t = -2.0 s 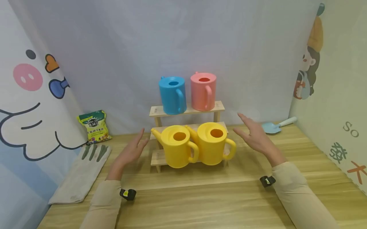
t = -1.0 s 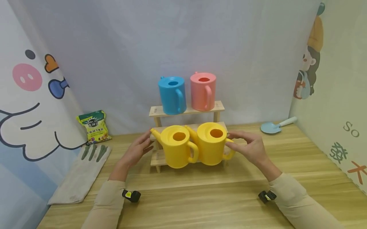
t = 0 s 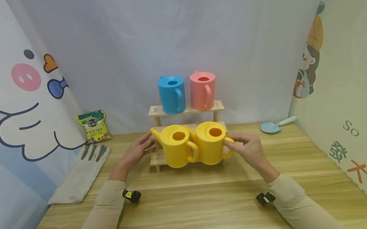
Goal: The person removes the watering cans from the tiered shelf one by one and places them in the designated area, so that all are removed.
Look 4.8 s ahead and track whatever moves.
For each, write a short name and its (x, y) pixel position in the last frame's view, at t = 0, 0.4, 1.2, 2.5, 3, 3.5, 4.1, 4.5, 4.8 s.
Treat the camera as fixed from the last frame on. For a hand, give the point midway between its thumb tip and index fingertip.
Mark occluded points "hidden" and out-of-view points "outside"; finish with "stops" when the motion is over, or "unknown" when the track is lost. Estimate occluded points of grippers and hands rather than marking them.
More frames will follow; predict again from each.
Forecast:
yellow watering can: (210, 143) (211, 141) (252, 108) (236, 124) (232, 124) stops
right hand: (221, 139) (222, 138) (263, 112) (237, 125) (231, 125) (235, 122) (208, 128) (186, 143) (184, 145)

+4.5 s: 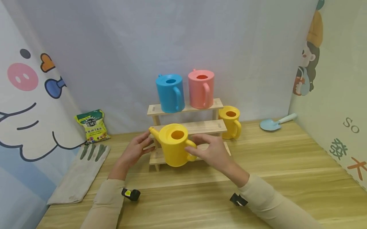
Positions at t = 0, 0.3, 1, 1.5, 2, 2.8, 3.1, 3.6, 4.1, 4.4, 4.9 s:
yellow watering can: (175, 145) (175, 145) (176, 147) (200, 126) (243, 103) (258, 108) (260, 111) (256, 116) (250, 119) stops
right hand: (185, 142) (183, 144) (188, 141) (215, 123) (256, 103) (267, 105) (268, 109) (262, 113) (255, 116) (253, 119) (252, 120)

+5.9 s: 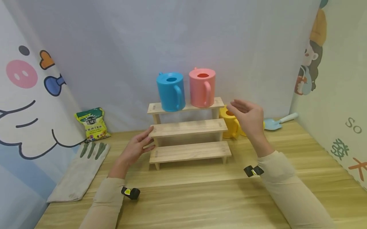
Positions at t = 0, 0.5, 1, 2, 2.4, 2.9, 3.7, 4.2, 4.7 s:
pink watering can: (202, 88) (202, 88) (202, 88) (202, 89) (210, 87) (235, 100) (250, 130) (247, 141) (245, 145)
right hand: (225, 104) (204, 92) (199, 87) (204, 86) (214, 87) (243, 101) (258, 131) (254, 141) (250, 146)

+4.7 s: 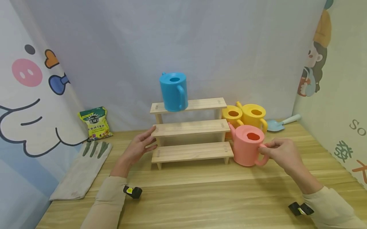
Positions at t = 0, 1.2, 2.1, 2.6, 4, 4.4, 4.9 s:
blue watering can: (174, 92) (174, 92) (174, 92) (173, 92) (229, 103) (265, 112) (284, 118)
right hand: (253, 147) (221, 117) (178, 91) (173, 90) (237, 101) (274, 115) (289, 121)

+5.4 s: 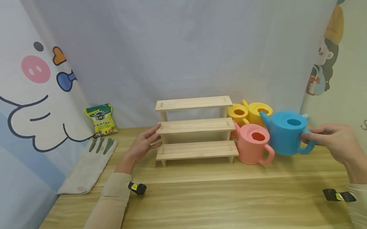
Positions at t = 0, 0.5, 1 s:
blue watering can: (286, 133) (281, 142) (282, 144)
right hand: (295, 135) (287, 143) (286, 149)

